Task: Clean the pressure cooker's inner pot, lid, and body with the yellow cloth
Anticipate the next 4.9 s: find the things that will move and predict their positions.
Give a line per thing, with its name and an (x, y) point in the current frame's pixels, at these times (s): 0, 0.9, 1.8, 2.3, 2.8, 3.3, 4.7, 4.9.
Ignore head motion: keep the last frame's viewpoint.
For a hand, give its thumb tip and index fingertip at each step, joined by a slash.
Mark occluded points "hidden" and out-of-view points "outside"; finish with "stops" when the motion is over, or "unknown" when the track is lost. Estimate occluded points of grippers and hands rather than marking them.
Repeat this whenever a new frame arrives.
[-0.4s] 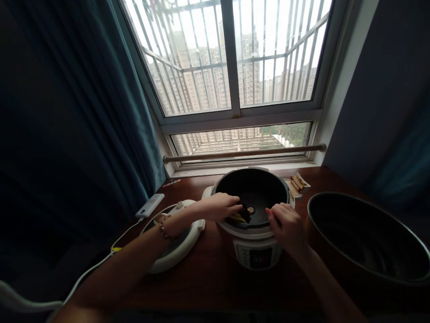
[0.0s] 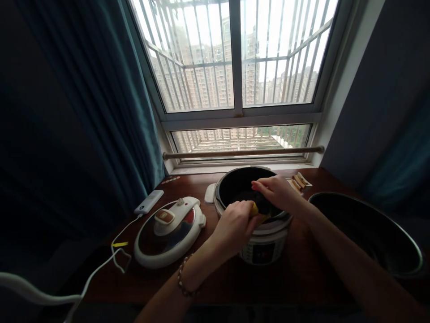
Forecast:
yellow cloth: (257, 212) (279, 199) (266, 208) (256, 214) (250, 215) (232, 205) (234, 209) (239, 208)
left hand: (258, 216)/(256, 213) (254, 232)/(252, 217) (251, 229)/(251, 215) (252, 229)/(247, 208) (260, 198)/(254, 219) (243, 209)/(241, 207) (248, 215)/(256, 220) (238, 207)/(246, 212)
right hand: (251, 185)/(259, 200) (260, 184)/(267, 187) unknown

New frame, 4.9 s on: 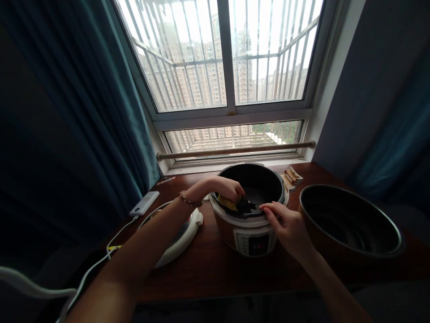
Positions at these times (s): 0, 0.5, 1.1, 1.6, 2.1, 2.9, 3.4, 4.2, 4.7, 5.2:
yellow cloth: (233, 204) (239, 206) (251, 168) (244, 200) (259, 212) (264, 187) (252, 197) (277, 189) (229, 204) (217, 199)
left hand: (233, 202)/(240, 207) (228, 196)/(229, 192) (241, 225)/(244, 210) (240, 224)/(244, 210) (240, 224)/(244, 211) (241, 225)/(244, 212) (241, 226)/(244, 211) (242, 225)/(245, 212) (235, 238)/(238, 213) (218, 210)/(225, 199)
right hand: (268, 209)/(261, 207) (238, 211)/(243, 216) (247, 177)/(247, 180) (248, 205)/(239, 198) (252, 210)/(254, 208) (267, 193)/(270, 191) (250, 204)/(255, 206) (281, 187)/(281, 189) (229, 226)/(226, 224) (263, 212)/(258, 207)

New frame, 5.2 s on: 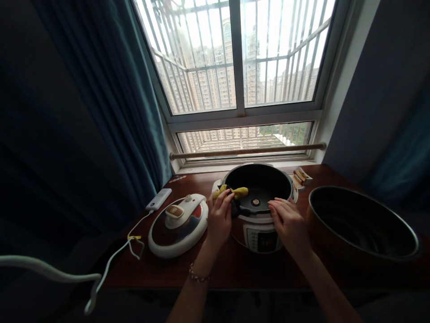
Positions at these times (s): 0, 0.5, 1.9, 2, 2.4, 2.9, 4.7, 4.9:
yellow cloth: (229, 195) (229, 168) (240, 163) (237, 167) (219, 192) (251, 213) (276, 207) (273, 205)
left hand: (230, 205)/(236, 195) (225, 174)/(227, 169) (236, 167)/(240, 165) unknown
right hand: (273, 208)/(268, 204) (274, 209)/(269, 208) (276, 209)/(272, 211) (276, 209)/(272, 211) (276, 210)/(271, 211) (269, 228)/(262, 211) (262, 217)/(264, 209) (262, 211)/(264, 206)

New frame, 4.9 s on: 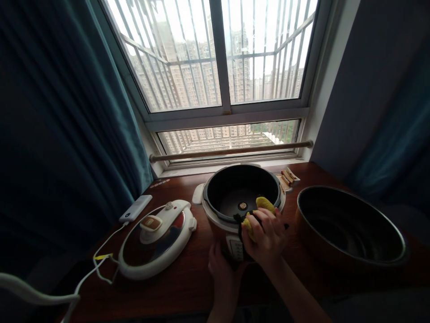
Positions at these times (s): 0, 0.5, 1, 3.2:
yellow cloth: (258, 216) (264, 198) (247, 270) (230, 217)
pressure cooker body: (243, 213) (250, 201) stops
left hand: (241, 258)/(218, 241) (251, 239)/(237, 224) (239, 271)/(245, 264) (239, 218)/(223, 209)
right hand: (246, 224)/(247, 218) (256, 204)/(257, 200) (258, 266)/(252, 256) (270, 264)/(264, 246)

